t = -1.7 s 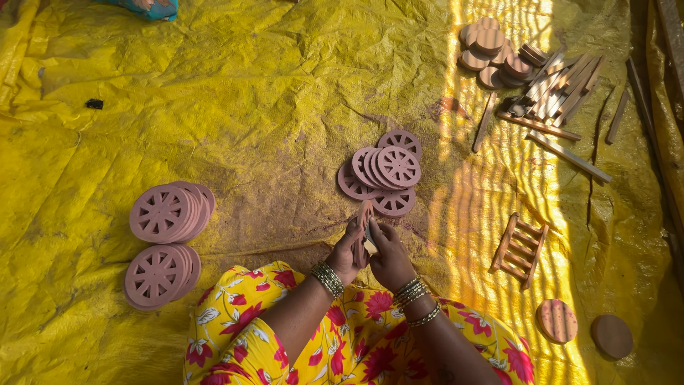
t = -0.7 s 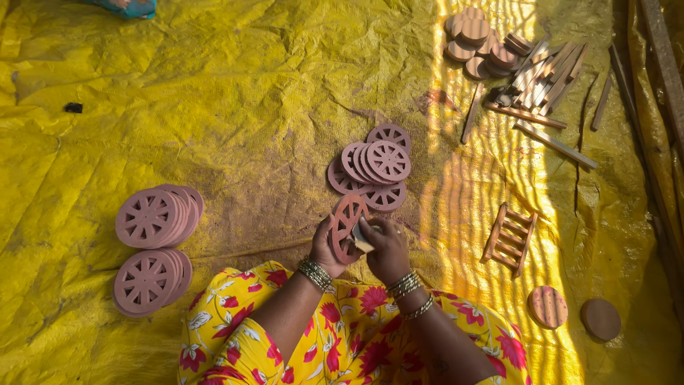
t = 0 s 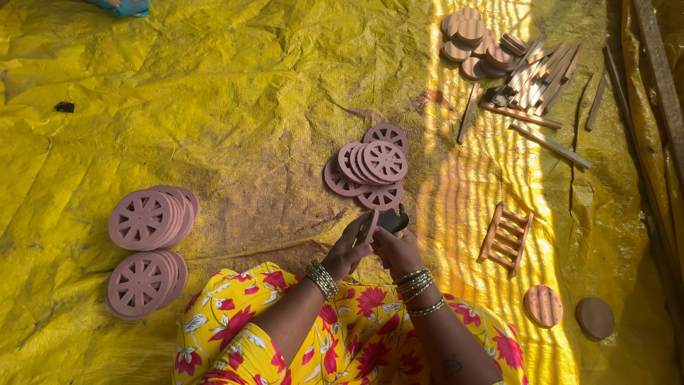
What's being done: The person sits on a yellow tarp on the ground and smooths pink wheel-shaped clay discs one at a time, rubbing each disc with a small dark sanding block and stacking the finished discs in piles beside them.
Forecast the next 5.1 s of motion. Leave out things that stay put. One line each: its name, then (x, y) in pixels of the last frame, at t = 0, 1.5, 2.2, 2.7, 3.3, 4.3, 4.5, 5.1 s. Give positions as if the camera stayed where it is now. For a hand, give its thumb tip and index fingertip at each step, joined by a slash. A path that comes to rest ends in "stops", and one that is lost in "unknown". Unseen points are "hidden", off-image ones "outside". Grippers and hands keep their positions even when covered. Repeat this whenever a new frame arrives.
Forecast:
pink spoked wheel disc: (370, 229) (370, 230) (352, 254) (256, 237) (164, 278) (130, 284) stops
small dark sanding block: (392, 220) (412, 214) (420, 226) (312, 278) (270, 266) (398, 213) (389, 209) (390, 211)
pink spoked wheel disc: (345, 175) (345, 175) (345, 175) (345, 175) (345, 175) (345, 175) (345, 175) (348, 201)
left hand: (368, 248)/(372, 211) (369, 247)/(378, 210) (328, 237)/(370, 210) (246, 221)/(269, 187) (158, 286)/(170, 270) (346, 220)/(329, 189) (354, 231)/(351, 200) (348, 214)/(349, 199)
right hand: (379, 228)/(379, 234) (393, 220)/(400, 217) (407, 229)/(407, 230) (328, 285)/(305, 266) (273, 273)/(261, 259) (394, 220)/(398, 204) (384, 215)/(387, 196) (373, 208)/(386, 184)

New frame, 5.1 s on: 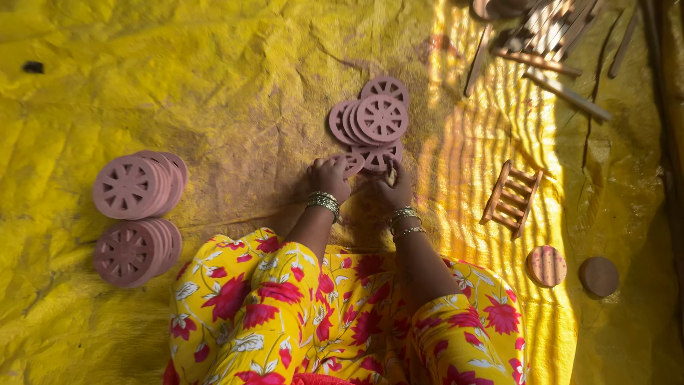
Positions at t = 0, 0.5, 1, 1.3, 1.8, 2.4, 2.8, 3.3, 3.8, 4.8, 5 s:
small dark sanding block: (390, 172) (374, 195) (372, 193) (371, 192) (360, 204) (346, 208) (373, 186) (372, 190) (356, 191) (350, 198) (342, 204)
pink spoked wheel disc: (344, 164) (373, 231) (371, 224) (370, 220) (368, 217) (365, 214) (364, 212) (368, 208) (356, 212) stops
left hand: (347, 177)/(348, 161) (369, 218)/(374, 215) (358, 209)/(359, 209) (362, 223)/(367, 214) (360, 220)/(366, 212) (365, 220)/(363, 215) (362, 218)/(362, 211) (360, 214)/(359, 207) (361, 218)/(357, 213) (356, 226)/(351, 222) (358, 224)/(354, 221)
right hand: (372, 170)/(387, 143) (379, 180)/(365, 189) (354, 211)/(353, 192) (381, 181)/(367, 185) (353, 202)/(357, 198) (345, 202)/(345, 191) (369, 184)/(368, 177) (370, 178)/(365, 185) (358, 187)/(354, 184) (350, 196)/(349, 190) (343, 201)/(344, 195)

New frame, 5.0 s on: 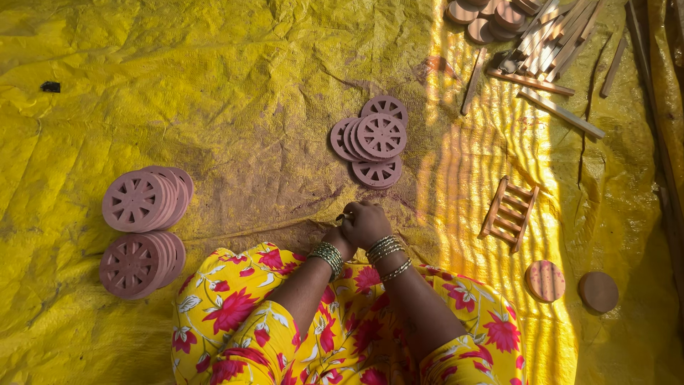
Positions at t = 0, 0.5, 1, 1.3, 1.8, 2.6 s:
small dark sanding block: (343, 218) (355, 201) (366, 202) (344, 214) (354, 207) hidden
right hand: (344, 215)/(345, 209) (354, 197)/(351, 189) (360, 195)/(357, 195) (343, 209)/(345, 203) (353, 206)/(354, 199) (347, 214)/(351, 204)

